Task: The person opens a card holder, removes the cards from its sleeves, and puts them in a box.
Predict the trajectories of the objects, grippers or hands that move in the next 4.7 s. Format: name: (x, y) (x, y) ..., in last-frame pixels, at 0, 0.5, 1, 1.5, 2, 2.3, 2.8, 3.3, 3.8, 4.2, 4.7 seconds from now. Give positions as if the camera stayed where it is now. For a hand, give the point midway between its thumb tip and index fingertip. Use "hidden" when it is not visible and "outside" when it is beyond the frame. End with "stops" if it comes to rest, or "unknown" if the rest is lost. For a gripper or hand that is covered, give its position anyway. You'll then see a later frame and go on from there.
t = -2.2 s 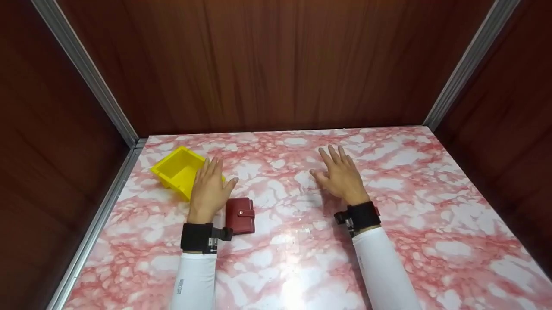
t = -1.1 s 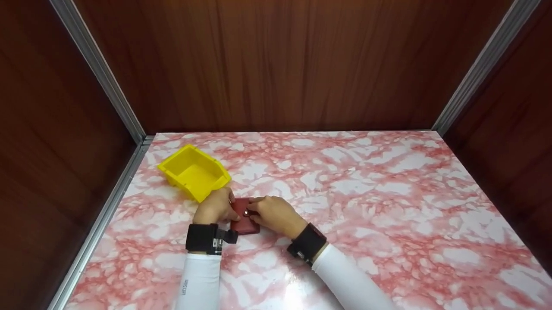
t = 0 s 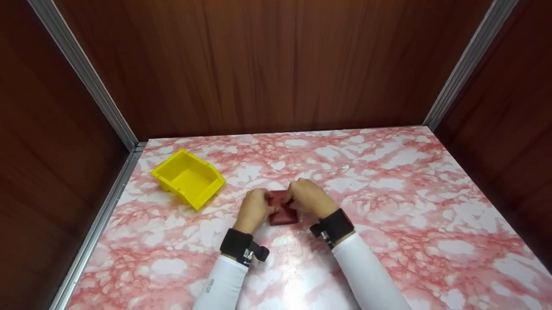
red card holder: (282, 208) (298, 211) stops
left hand: (278, 200) (295, 203) stops
right hand: (290, 201) (306, 205) (309, 205) (304, 198) (303, 205) (299, 207) (300, 207) (304, 206) (303, 203) (307, 203) (329, 198)

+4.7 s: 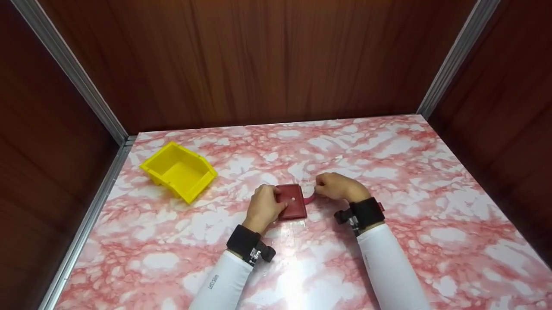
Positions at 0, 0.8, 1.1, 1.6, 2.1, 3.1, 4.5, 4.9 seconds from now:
red card holder: (291, 201) (291, 201) (291, 202) (292, 195) (294, 189) (290, 201) (278, 204) (279, 204)
left hand: (288, 194) (288, 194) (289, 195) (302, 192) (297, 190) (289, 192) (256, 201) (265, 201)
right hand: (322, 188) (316, 198) stops

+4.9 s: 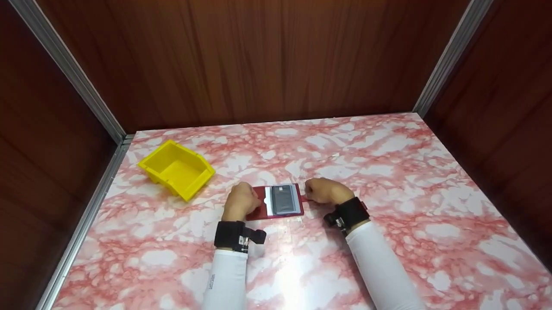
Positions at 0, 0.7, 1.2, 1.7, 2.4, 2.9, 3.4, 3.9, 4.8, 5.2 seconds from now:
left hand: (262, 198) (269, 192) (271, 188) (271, 187) (272, 191) stops
right hand: (311, 194) (311, 194) (301, 191) (294, 196) stops

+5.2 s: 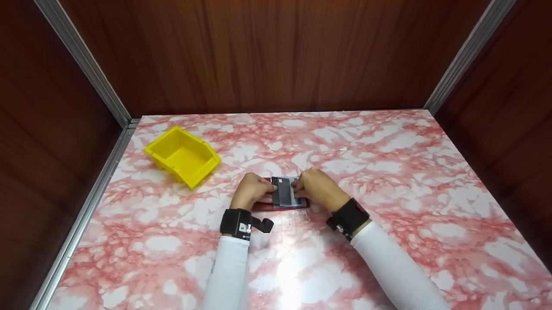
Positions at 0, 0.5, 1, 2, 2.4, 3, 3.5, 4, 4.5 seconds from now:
black chip card: (282, 191) (281, 192) (279, 191) (275, 191) (270, 188) (237, 165) (200, 158) (183, 153) (192, 149)
left hand: (279, 185) (279, 185) (279, 185) (277, 185) (271, 182) (236, 161) (198, 154) (179, 144) (191, 141)

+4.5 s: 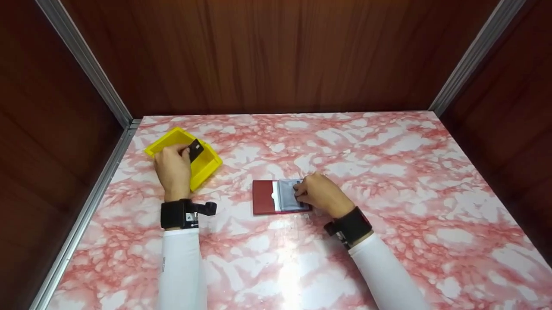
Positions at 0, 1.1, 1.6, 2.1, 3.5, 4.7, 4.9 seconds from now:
black chip card: (193, 151) (206, 162) (206, 163) (204, 166) (201, 171) stops
left hand: (192, 143) (205, 157) (205, 160) (203, 157) (258, 182) (259, 190) (259, 191)

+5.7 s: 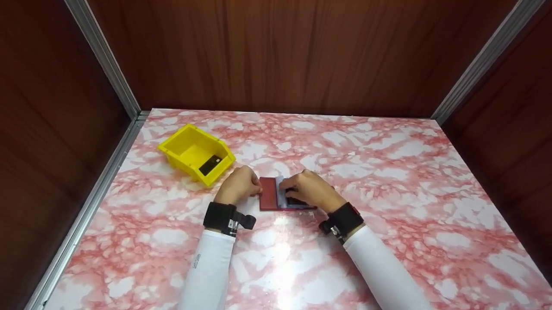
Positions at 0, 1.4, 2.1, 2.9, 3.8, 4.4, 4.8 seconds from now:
left hand: (264, 187) (263, 179) (281, 171) (290, 184) (291, 187) stops
right hand: (287, 189) (276, 187) (314, 187) (309, 190) stops

